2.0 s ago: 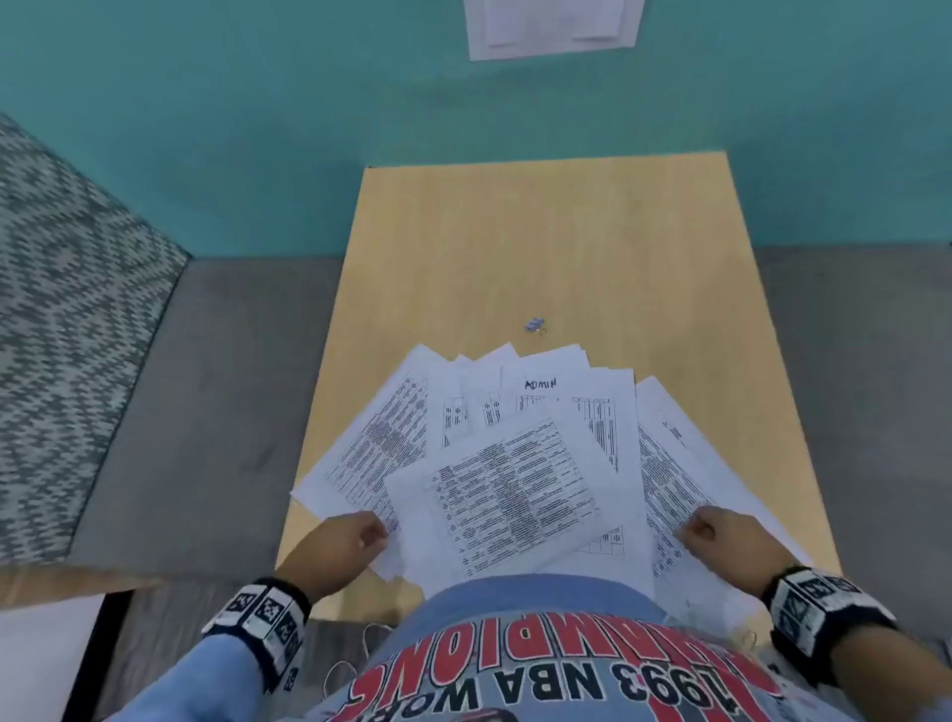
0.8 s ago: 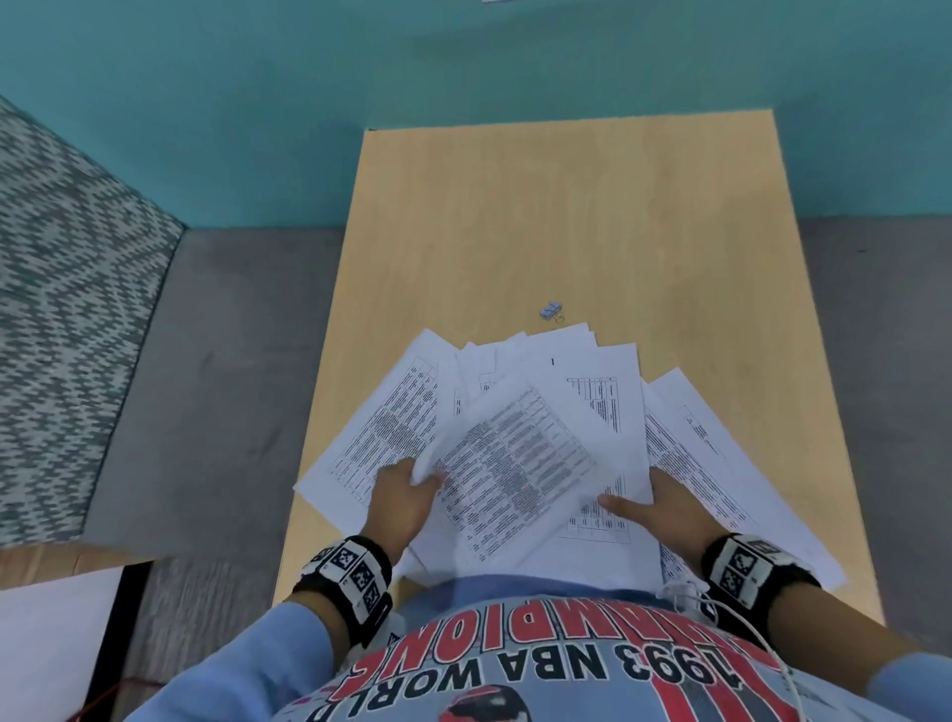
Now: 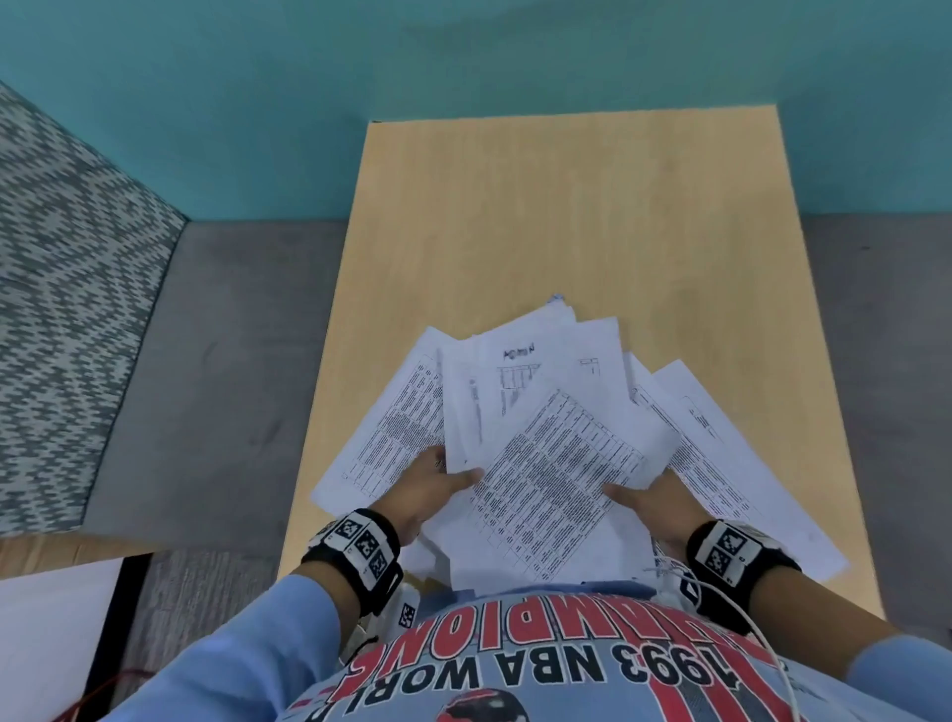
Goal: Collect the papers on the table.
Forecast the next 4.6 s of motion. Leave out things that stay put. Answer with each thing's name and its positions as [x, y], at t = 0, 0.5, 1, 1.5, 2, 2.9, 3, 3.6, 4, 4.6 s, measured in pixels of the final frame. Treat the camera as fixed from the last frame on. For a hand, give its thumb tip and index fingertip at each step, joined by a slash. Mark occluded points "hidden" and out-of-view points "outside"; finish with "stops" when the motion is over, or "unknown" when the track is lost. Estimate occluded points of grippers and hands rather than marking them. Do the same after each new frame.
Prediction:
stack of printed papers: [547, 469] [556, 439] [501, 456] [488, 462] [463, 455] [387, 428] [382, 421] [488, 368] [504, 387] [517, 383]
printed sheet of paper: [714, 462] [714, 462] [664, 471] [639, 480] [668, 420] [655, 245] [639, 236] hidden hidden hidden
left hand: [482, 468]/[463, 450] [484, 468]/[491, 464] [437, 475]/[438, 490] [421, 478]/[430, 465] [394, 474]/[407, 452] [300, 488]/[331, 444] [292, 476]/[319, 444] [411, 408]/[422, 394] [435, 417]/[448, 410] [471, 412]/[465, 395]
right hand: [607, 488]/[636, 502] [599, 467]/[614, 461] [705, 425]/[721, 401] [634, 486]/[665, 435] [719, 435]/[723, 419] [712, 299]/[697, 273] [684, 293]/[668, 269] [625, 347]/[589, 346] [631, 442]/[594, 385] [602, 410]/[615, 422]

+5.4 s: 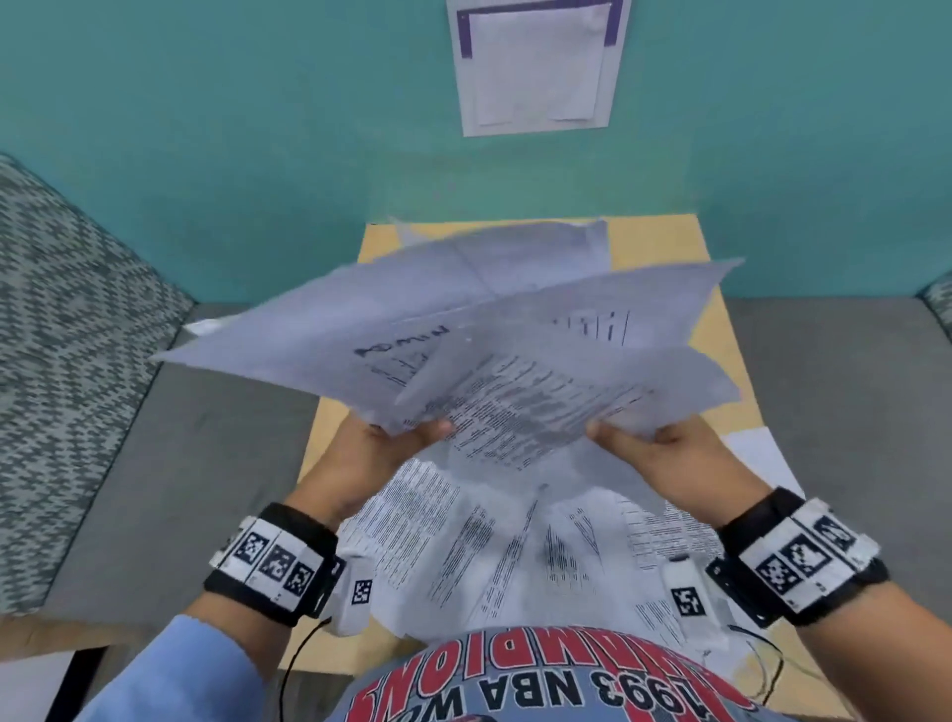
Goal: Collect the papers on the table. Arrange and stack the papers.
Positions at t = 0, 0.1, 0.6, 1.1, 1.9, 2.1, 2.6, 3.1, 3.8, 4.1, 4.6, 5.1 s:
stack of printed papers: [506, 372] [507, 373] [515, 417] [528, 419] [551, 424] [561, 428] [566, 423] [520, 418] [343, 432] [323, 476] [317, 497] [339, 497]
bunch of printed sheets: [699, 514] [699, 514] [699, 514] [699, 514] [699, 514] [699, 514] [699, 514] [707, 491] [639, 448] [554, 457] [509, 470] [534, 475]
left hand: [446, 424]/[443, 413] [454, 423]/[447, 391] [461, 424]/[455, 398] [484, 429]/[429, 357] [501, 434]/[499, 409] [519, 449]/[496, 407] [526, 438]/[515, 416] [479, 424]/[462, 449] [322, 450]/[312, 445] [298, 491]/[288, 489] [288, 513]/[287, 510] [307, 507]/[304, 510]
right hand: [593, 420]/[596, 424] [584, 425]/[635, 470] [580, 423]/[581, 408] [593, 436]/[598, 411] [604, 436]/[611, 450] [589, 457]/[602, 441] [611, 437]/[626, 458] [723, 474]/[785, 485] [710, 404]/[702, 404] [624, 382]/[636, 393] [563, 417]/[576, 399] [568, 421]/[590, 377]

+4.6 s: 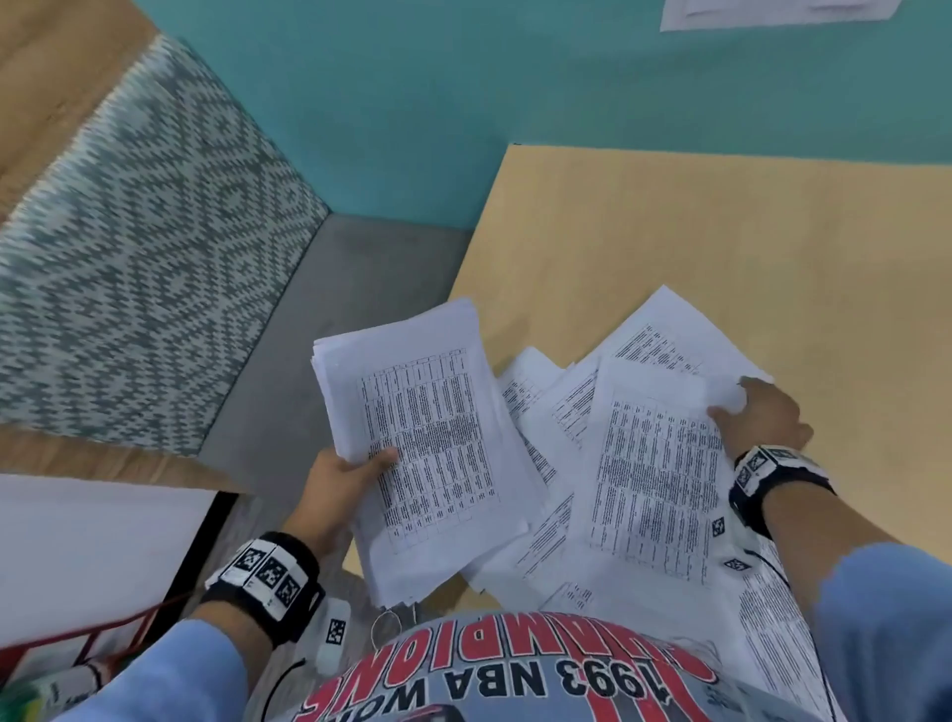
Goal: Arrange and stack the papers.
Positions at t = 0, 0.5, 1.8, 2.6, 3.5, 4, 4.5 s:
stack of printed papers: [424, 442] [445, 447] [514, 436] [452, 426] [461, 408] [380, 395] [356, 411]
bunch of printed sheets: [654, 484] [675, 500] [928, 671] [773, 629] [818, 639] [646, 483] [548, 497]
left hand: [396, 452]/[395, 447] [415, 452]/[410, 451] [490, 441]/[481, 431] [427, 439]/[421, 435] [430, 415]/[425, 400] [356, 412]/[345, 406] [324, 417]/[319, 410]
right hand: [707, 412]/[729, 394] [714, 419]/[756, 372] outside [771, 559]/[834, 547] [871, 620]/[867, 581] [720, 458]/[721, 436] [590, 466]/[608, 436]

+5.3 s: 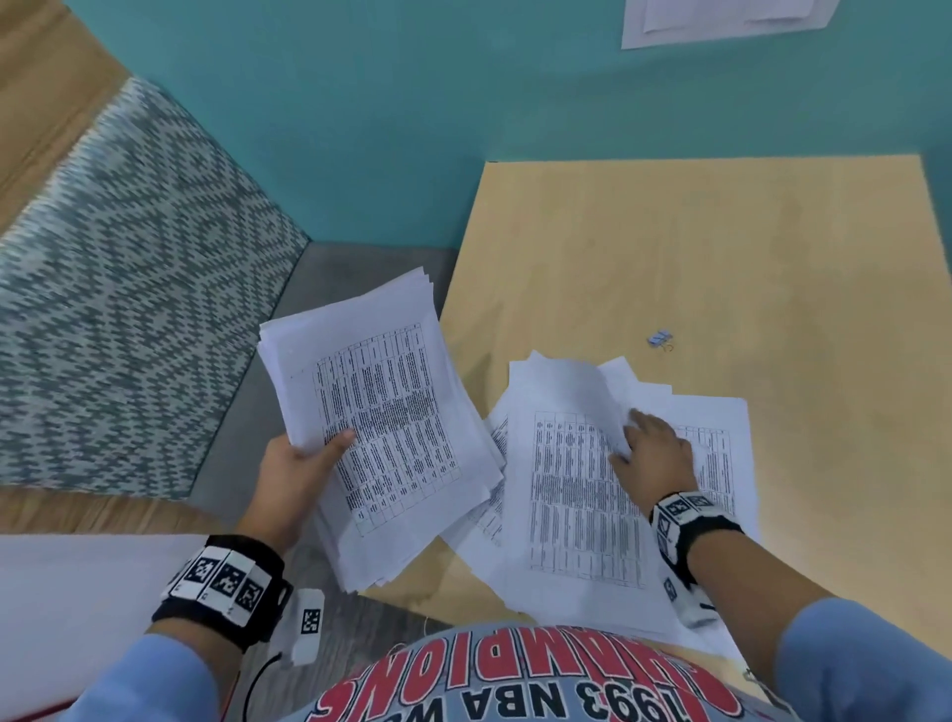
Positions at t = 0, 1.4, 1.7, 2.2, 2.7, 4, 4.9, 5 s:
stack of printed papers: [384, 424] [387, 440] [388, 439] [403, 419] [512, 407] [764, 444] [796, 476] [810, 495]
bunch of printed sheets: [588, 494] [600, 506] [612, 496] [718, 484] [863, 499] hidden hidden hidden
left hand: [351, 433]/[344, 425] [355, 450]/[348, 445] [354, 448]/[346, 441] [377, 429]/[366, 423] [482, 396]/[474, 400] [682, 455]/[665, 424] [771, 461]/[747, 353] [779, 496]/[805, 383]
right hand: [616, 457]/[622, 435] [633, 466]/[622, 460] [637, 443]/[641, 441] [755, 454]/[773, 425] outside/[926, 434] [837, 463]/[845, 426] [837, 485]/[842, 463] [834, 490]/[842, 484]

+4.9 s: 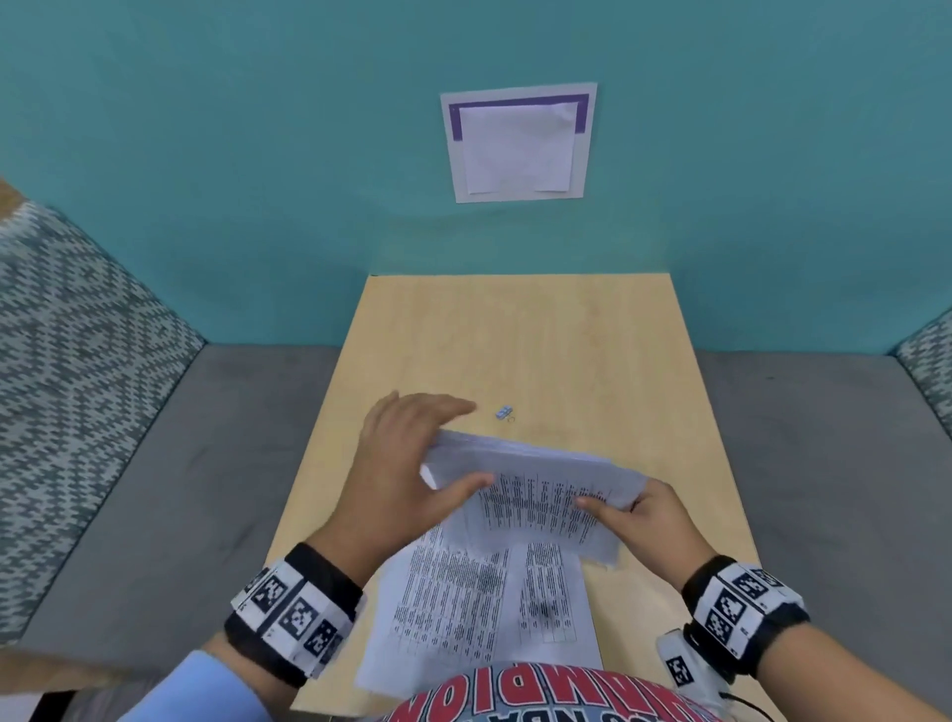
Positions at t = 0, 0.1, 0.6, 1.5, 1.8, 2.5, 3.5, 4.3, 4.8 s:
stack of printed papers: [533, 494] [544, 507] [548, 480] [537, 512] [577, 532] [534, 515] [567, 495] [685, 547] [678, 559]
bunch of printed sheets: [451, 595] [451, 595] [451, 595] [451, 595] [451, 595] [451, 595] [451, 595] [471, 567] [491, 566]
left hand: [495, 480]/[473, 408] [515, 509]/[524, 427] [458, 451]/[461, 438] [454, 516]/[443, 474] [551, 552]/[589, 478] [455, 493]/[445, 505] [523, 485]/[525, 469] [449, 556]/[372, 567] [461, 575]/[426, 533]
right hand: [579, 503]/[578, 486] [572, 506]/[568, 498] [654, 496]/[653, 464] [626, 539]/[623, 517] [620, 545]/[607, 520] [613, 517]/[602, 488] [603, 501]/[600, 482] [721, 531]/[724, 538] [725, 555]/[723, 549]

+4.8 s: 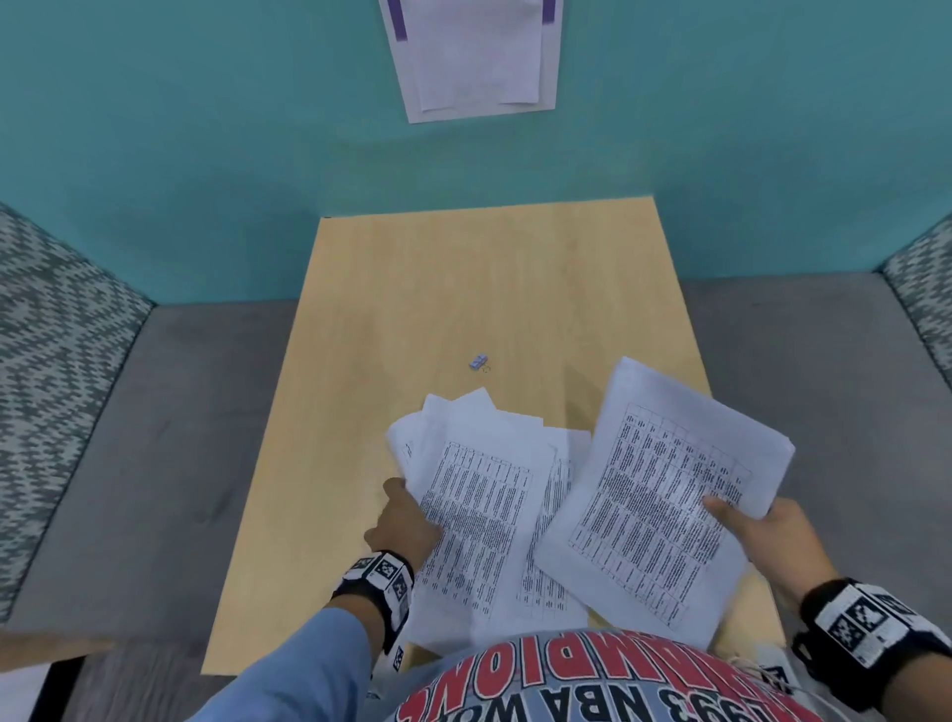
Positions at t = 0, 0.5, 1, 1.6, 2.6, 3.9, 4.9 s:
stack of printed papers: [662, 506] [676, 489] [671, 498] [744, 533] [677, 494] [536, 432] [530, 441]
bunch of printed sheets: [473, 521] [405, 466] [450, 456] [544, 535] [447, 448] hidden hidden
left hand: [442, 533]/[403, 494] [360, 444]/[359, 426] [389, 437]/[395, 412] [491, 497]/[476, 475] [384, 435]/[398, 419] [474, 445]/[452, 401] [488, 432]/[437, 356]
right hand: [711, 499]/[709, 493] [730, 487]/[727, 480] [717, 483]/[720, 478] [807, 538]/[809, 537] [710, 485]/[719, 476] [583, 445]/[583, 408] [582, 444]/[578, 419]

